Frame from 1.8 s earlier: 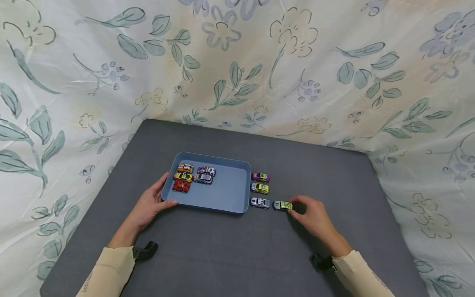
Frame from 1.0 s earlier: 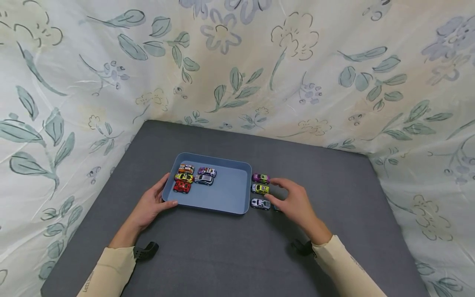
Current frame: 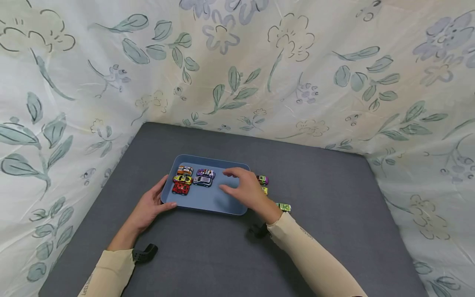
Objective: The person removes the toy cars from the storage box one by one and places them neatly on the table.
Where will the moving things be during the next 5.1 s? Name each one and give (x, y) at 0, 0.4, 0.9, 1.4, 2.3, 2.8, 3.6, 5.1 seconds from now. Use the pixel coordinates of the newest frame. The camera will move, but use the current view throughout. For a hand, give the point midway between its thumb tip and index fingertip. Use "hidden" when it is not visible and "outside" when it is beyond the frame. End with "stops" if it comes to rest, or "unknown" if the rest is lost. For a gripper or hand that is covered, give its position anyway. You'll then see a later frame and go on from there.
silver and dark blue toy car: (203, 181) (203, 181) (203, 181) (203, 181) (206, 182) (208, 182) (227, 174) (274, 178)
right hand: (223, 180) (213, 180) (205, 181) (204, 180) (209, 184) (210, 184) (232, 177) (281, 180)

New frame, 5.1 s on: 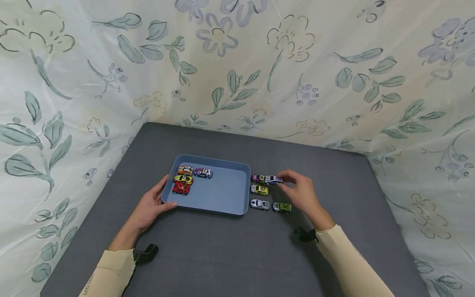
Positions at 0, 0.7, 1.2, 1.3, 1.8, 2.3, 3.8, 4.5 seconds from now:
silver and dark blue toy car: (273, 180) (279, 189) (279, 194) stops
right hand: (280, 181) (286, 191) (285, 194) (285, 195) (286, 195) (286, 192) (238, 171) (224, 173)

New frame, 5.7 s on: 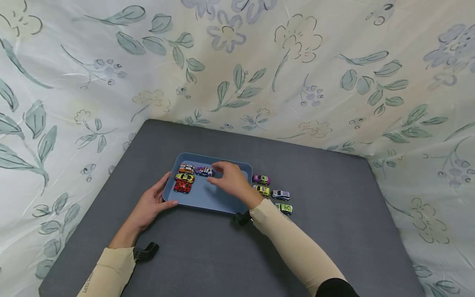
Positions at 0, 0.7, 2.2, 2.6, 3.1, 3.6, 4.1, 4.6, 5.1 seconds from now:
purple and white toy car: (204, 171) (204, 170) (210, 168) (217, 168) (226, 166) (239, 166) (252, 167) (263, 167) (279, 170)
right hand: (210, 173) (209, 170) (215, 168) (222, 169) (232, 168) (244, 167) (258, 168) (269, 169) (285, 173)

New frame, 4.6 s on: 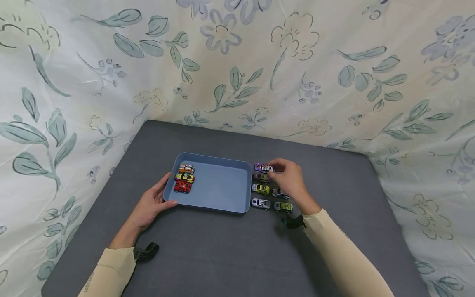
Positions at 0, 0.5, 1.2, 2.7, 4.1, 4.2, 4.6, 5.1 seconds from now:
purple and white toy car: (263, 167) (279, 170) (283, 181) stops
right hand: (270, 169) (286, 172) (290, 182) (285, 176) (229, 171) (227, 173) (215, 178) (203, 183)

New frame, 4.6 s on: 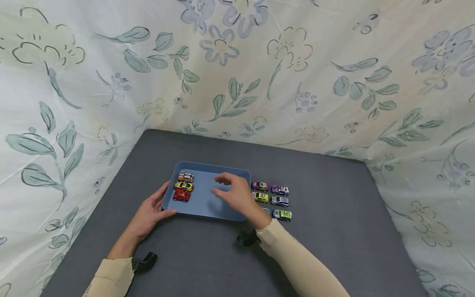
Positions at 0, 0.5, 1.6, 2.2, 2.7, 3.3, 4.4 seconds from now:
red toy car: (182, 196) (182, 196) (182, 196) (181, 195) (182, 197) (187, 198) (234, 197)
right hand: (214, 186) (202, 191) (187, 194) (184, 196) (186, 198) (190, 198) (239, 201)

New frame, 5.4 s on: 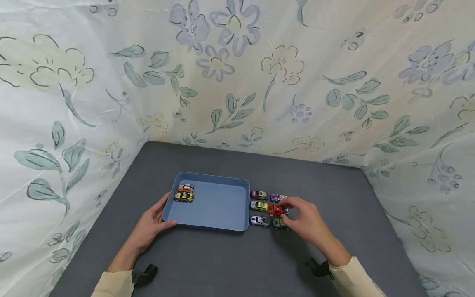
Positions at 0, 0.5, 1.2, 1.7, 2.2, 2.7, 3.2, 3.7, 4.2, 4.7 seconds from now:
red toy car: (277, 210) (287, 215) (296, 218) (301, 222) (300, 225) (300, 225) (300, 226) (296, 228) hidden hidden
right hand: (282, 212) (294, 217) (302, 219) (307, 224) (307, 227) (307, 229) (307, 227) (295, 214) (277, 207) (262, 202)

